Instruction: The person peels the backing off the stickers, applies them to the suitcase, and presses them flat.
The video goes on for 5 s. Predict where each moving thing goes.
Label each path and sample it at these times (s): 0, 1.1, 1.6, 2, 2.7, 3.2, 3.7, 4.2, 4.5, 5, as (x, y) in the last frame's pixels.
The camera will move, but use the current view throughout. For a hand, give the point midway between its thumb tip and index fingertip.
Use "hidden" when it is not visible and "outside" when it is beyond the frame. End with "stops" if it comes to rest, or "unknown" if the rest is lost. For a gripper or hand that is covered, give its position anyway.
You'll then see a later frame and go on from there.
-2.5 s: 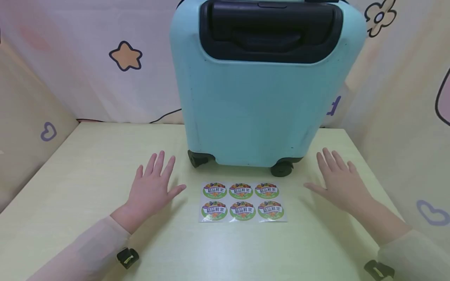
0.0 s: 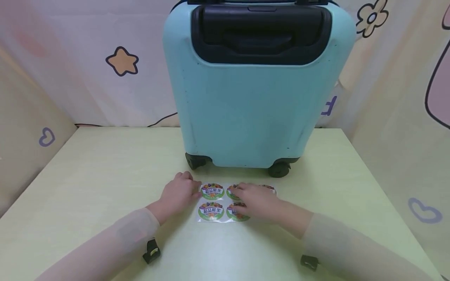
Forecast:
oval fruit sticker: (212, 191) (212, 191) (222, 186) (223, 189) (223, 188) (222, 190) (222, 188) (226, 185) (228, 182) (232, 178)
left hand: (205, 187) (212, 188) (217, 189) (219, 190) (215, 189) (210, 191) (207, 193) (204, 194) (203, 195) (203, 185)
right hand: (233, 197) (220, 191) (217, 189) (218, 190) (222, 189) (226, 186) (230, 183) (237, 180) (241, 177) (243, 174)

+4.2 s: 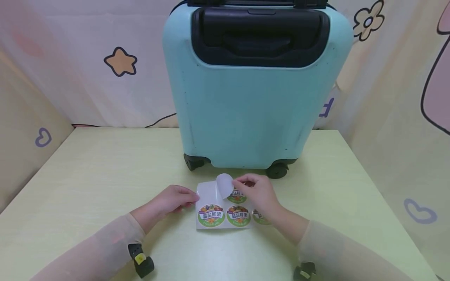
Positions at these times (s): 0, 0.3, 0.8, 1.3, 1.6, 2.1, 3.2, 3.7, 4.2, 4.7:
oval fruit sticker: (224, 186) (227, 183) (230, 179) (227, 176) (226, 175) (231, 166) (225, 159) (221, 144) (217, 135) (214, 114)
left hand: (203, 194) (201, 196) (201, 185) (224, 175) (227, 174) (226, 172) (217, 160) (211, 146) (206, 138) (179, 111)
right hand: (235, 181) (240, 178) (242, 175) (237, 173) (233, 177) (226, 178) (238, 154) (238, 145) (235, 137) (232, 119)

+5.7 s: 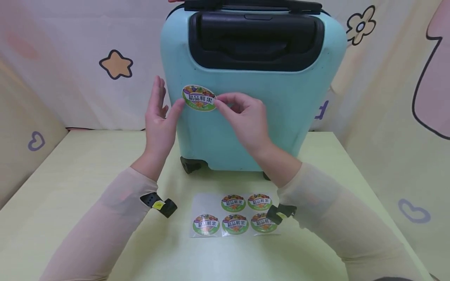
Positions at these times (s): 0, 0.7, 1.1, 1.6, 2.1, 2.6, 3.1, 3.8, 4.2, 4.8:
left hand: (176, 90) (179, 83) (181, 81) (176, 82) (179, 81) (187, 76) (184, 77) (178, 78) (189, 82) (185, 82)

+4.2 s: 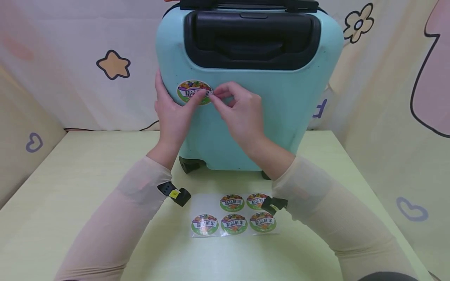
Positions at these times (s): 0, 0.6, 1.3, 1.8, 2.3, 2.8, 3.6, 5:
left hand: (186, 82) (182, 82) (175, 82) (177, 94) (200, 107) (210, 129) (220, 114) (196, 196)
right hand: (215, 99) (215, 99) (216, 99) (236, 76) (237, 77) (238, 78) (236, 79) (225, 190)

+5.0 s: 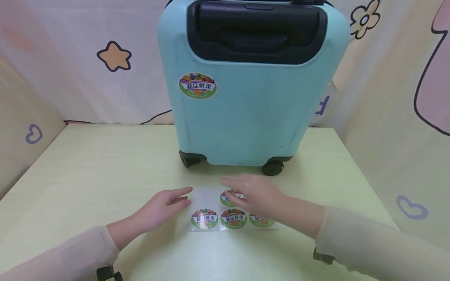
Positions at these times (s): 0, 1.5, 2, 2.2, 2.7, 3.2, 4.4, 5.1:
oval fruit sticker: (205, 219) (217, 213) (218, 210) (218, 204) (232, 187) (222, 180) (232, 147) (250, 107)
left hand: (197, 191) (215, 210) (213, 210) (207, 211) (197, 206) (225, 179) (221, 151) (218, 95)
right hand: (226, 186) (216, 212) (223, 208) (231, 199) (244, 183) (233, 181) (246, 147) (265, 110)

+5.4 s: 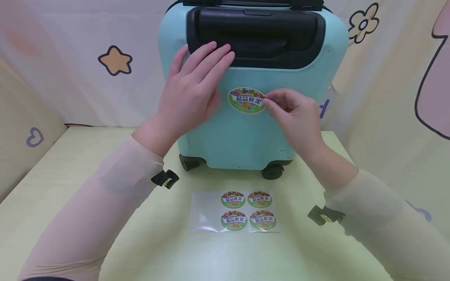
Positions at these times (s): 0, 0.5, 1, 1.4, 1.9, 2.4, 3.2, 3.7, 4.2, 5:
left hand: (228, 73) (232, 77) (236, 81) (235, 74) (235, 74) (235, 73) (235, 70) stops
right hand: (264, 103) (260, 99) (259, 97) (258, 97) (238, 114) (240, 123) (237, 118) (233, 120) (235, 112) (240, 110)

